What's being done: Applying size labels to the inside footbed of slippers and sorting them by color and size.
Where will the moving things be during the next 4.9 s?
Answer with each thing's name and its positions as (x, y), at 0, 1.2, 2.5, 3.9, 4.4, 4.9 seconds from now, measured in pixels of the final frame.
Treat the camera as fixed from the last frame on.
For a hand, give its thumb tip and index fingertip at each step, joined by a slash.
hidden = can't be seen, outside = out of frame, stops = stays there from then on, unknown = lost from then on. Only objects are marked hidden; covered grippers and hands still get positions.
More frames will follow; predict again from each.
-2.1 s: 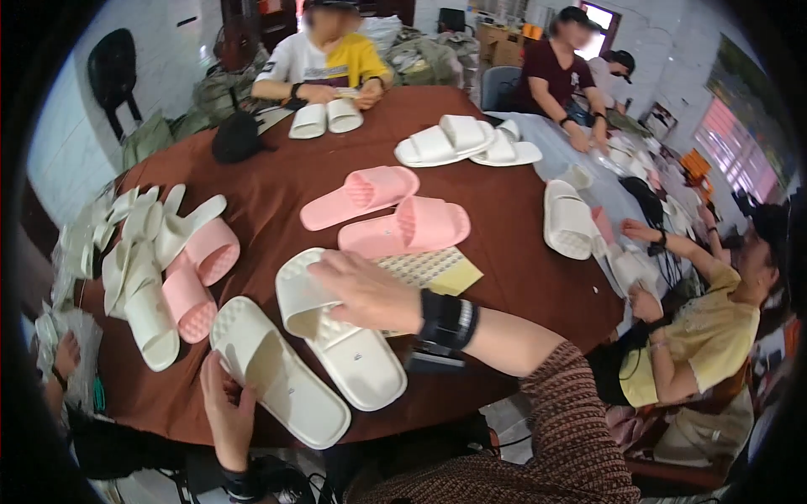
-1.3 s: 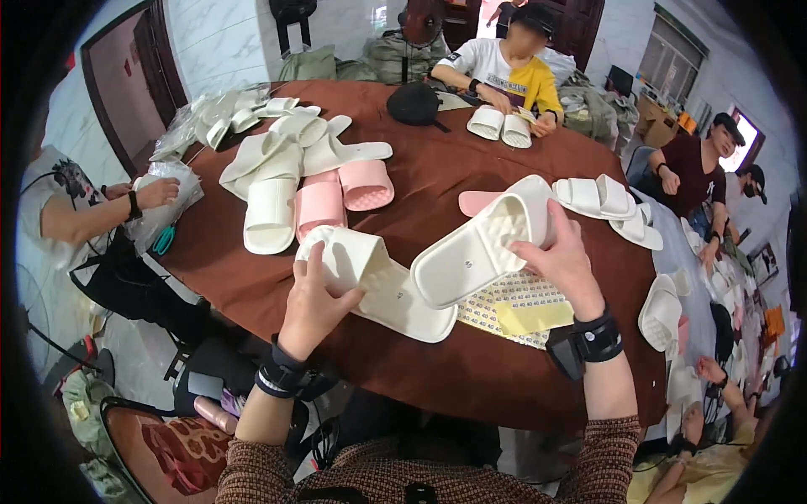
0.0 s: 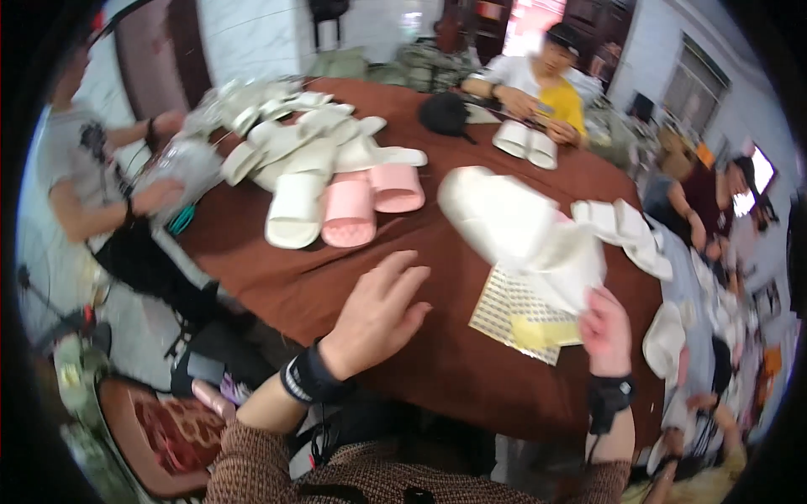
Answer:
white slipper: (494, 214) (664, 285) stops
white slipper: (561, 262) (653, 304) stops
pink slipper: (348, 209) (355, 212) (419, 255) (331, 125) (405, 290) (463, 331)
pink slipper: (396, 188) (396, 188) (428, 204) (381, 141) (398, 236) (418, 342)
large white slipper: (296, 205) (296, 205) (407, 317) (419, 234) (421, 204) (421, 204)
left hand: (415, 307)/(422, 269) (350, 207)/(356, 179) (407, 228)/(404, 209) (300, 101)/(313, 88) (381, 251)/(400, 239) (453, 290)/(468, 269)
right hand: (592, 291)/(594, 287) (572, 295)/(565, 292) (473, 347)/(476, 311) (470, 265)/(457, 254) (525, 243)/(502, 244) (530, 285)/(528, 257)

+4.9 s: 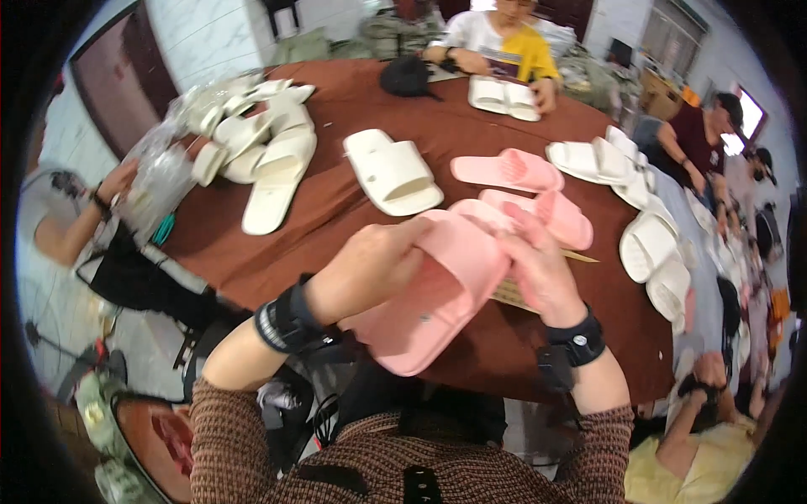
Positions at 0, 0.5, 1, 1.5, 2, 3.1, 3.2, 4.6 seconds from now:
pink slipper: (439, 292) (463, 296) (463, 299) (444, 297) (441, 279) stops
pink slipper: (385, 309) (403, 281) (390, 277) (374, 271) (381, 261) stops
left hand: (416, 249)/(429, 225) (405, 265)/(399, 228) (361, 253)/(374, 237) (353, 232)/(361, 216) (399, 233)/(399, 215) (362, 320)/(362, 300) (365, 322)/(364, 301) (424, 364)/(430, 328)
right hand: (500, 235)/(497, 205) (510, 239)/(505, 218) (498, 233)/(490, 218) (478, 233)/(474, 218) (410, 285)/(400, 271) (459, 270)/(454, 249) (461, 266)/(458, 245) (463, 296)/(451, 283)

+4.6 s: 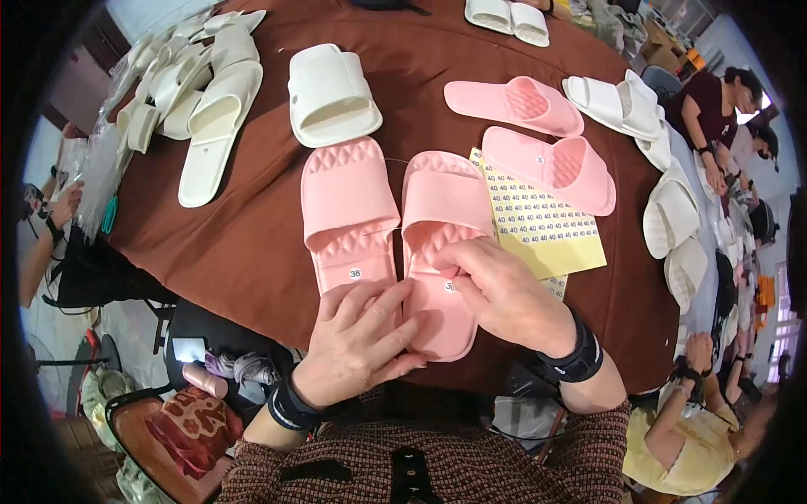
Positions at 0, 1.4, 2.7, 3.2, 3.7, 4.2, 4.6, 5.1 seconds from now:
right hand: (463, 277)/(447, 261) (464, 279)/(451, 266) (459, 282)/(450, 268) (465, 299)/(451, 283) (458, 299)/(446, 283) (464, 297)/(455, 282) (439, 287)/(440, 264) (439, 287)/(437, 269)

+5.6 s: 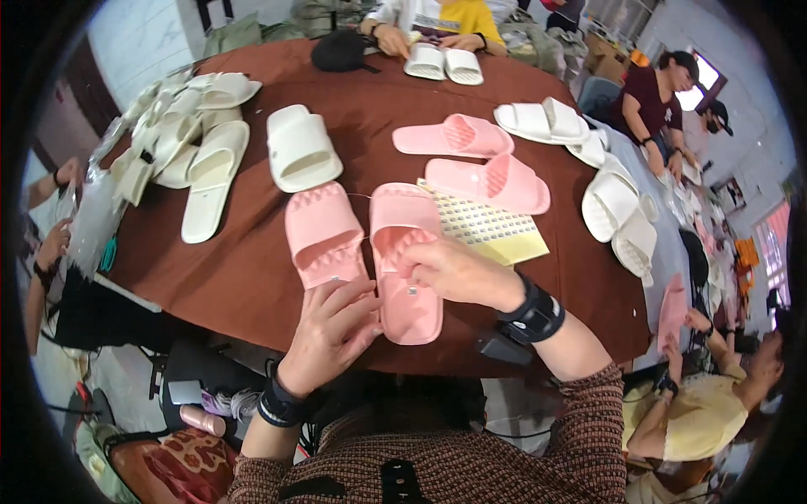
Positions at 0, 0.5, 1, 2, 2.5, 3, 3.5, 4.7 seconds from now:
pink slipper: (406, 262) (406, 259) (413, 257) (410, 249) (410, 249) (410, 249) (417, 259) (584, 107)
pink slipper: (328, 246) (320, 256) (330, 234) (287, 252) (287, 252) (287, 252) (307, 244) (562, 56)
left hand: (375, 332)/(377, 301) (311, 268)/(304, 238) (315, 224)/(317, 198) (305, 78)/(303, 60) (361, 120)/(352, 91) (294, 154)/(294, 148) (304, 247)/(301, 216) (322, 224)/(328, 205)
right hand: (415, 276)/(402, 271) (433, 222)/(418, 185) (417, 233)/(405, 188) (312, 269)/(311, 246) (310, 267)/(299, 258) (322, 298)/(310, 254) (414, 238)/(408, 189) (656, 68)/(647, 58)

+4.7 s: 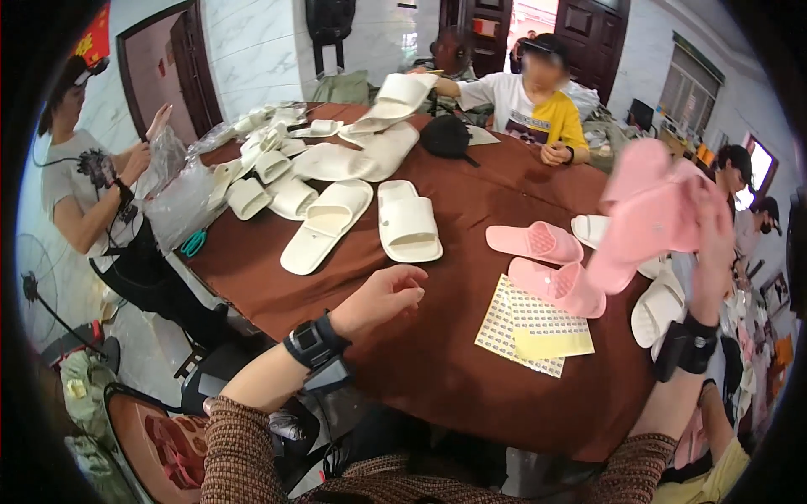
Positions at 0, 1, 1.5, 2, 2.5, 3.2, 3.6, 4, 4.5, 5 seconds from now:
pink slipper: (646, 227) (654, 313) stops
pink slipper: (633, 183) (638, 271) stops
large white slipper: (407, 222) (413, 226) (437, 303) (437, 303) (437, 303) (437, 303) (461, 312) (467, 337) (469, 330) (467, 328)
large white slipper: (327, 226) (327, 226) (327, 226) (331, 218) (399, 263) (400, 277) (396, 291) (400, 300) (407, 299) (407, 299)
small round size sticker: hidden hidden (412, 319) (412, 319) (412, 319) (412, 319) (437, 331) (458, 362) (472, 352) (469, 356)
left hand: (421, 293)/(427, 279) (411, 244)/(403, 197) (374, 224)/(369, 223) (348, 218)/(343, 217) (408, 276)/(409, 274) (364, 313)/(363, 288) (369, 342)/(369, 316) (367, 351)/(373, 334) (423, 402)/(436, 372) (446, 411)/(453, 382)
right hand: (704, 190)/(700, 178) (580, 291)/(580, 272) (540, 301)/(538, 284) (508, 322)/(506, 310) (505, 325)/(501, 314) (483, 341)/(483, 321) (485, 328)/(484, 307) (485, 328)/(488, 309) (501, 320)/(500, 307) (477, 351)/(472, 342)

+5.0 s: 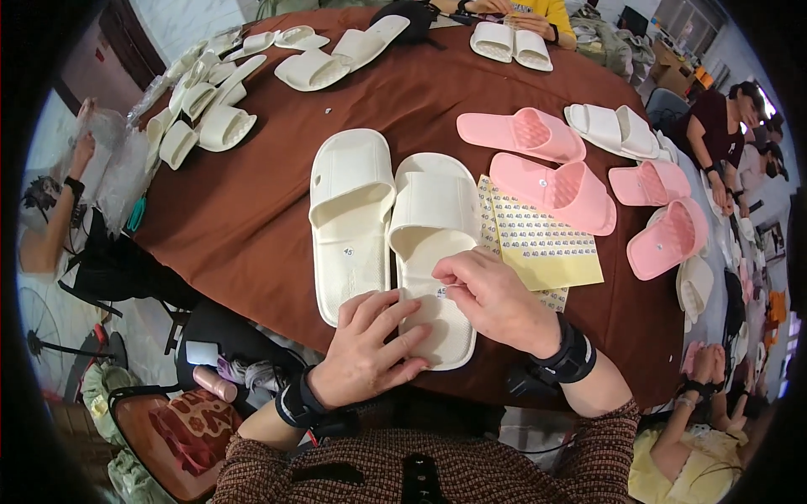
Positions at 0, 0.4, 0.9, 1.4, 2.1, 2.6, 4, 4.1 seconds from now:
small round size sticker: (443, 292) (443, 292) (443, 292) (446, 297) (435, 297) (414, 323) (256, 325) (255, 327)
left hand: (420, 363)/(424, 329) (426, 362)/(426, 330) (428, 363)/(426, 330) (427, 366)/(427, 332) (419, 357)/(413, 322) (407, 326)/(407, 316) (254, 321)/(249, 318) (251, 326)/(246, 322)
right hand: (452, 286)/(444, 274) (451, 287)/(440, 272) (451, 289)/(435, 270) (453, 284)/(444, 267) (447, 292)/(439, 274) (440, 315)/(428, 296) (535, 224)/(529, 215) (538, 224)/(531, 215)

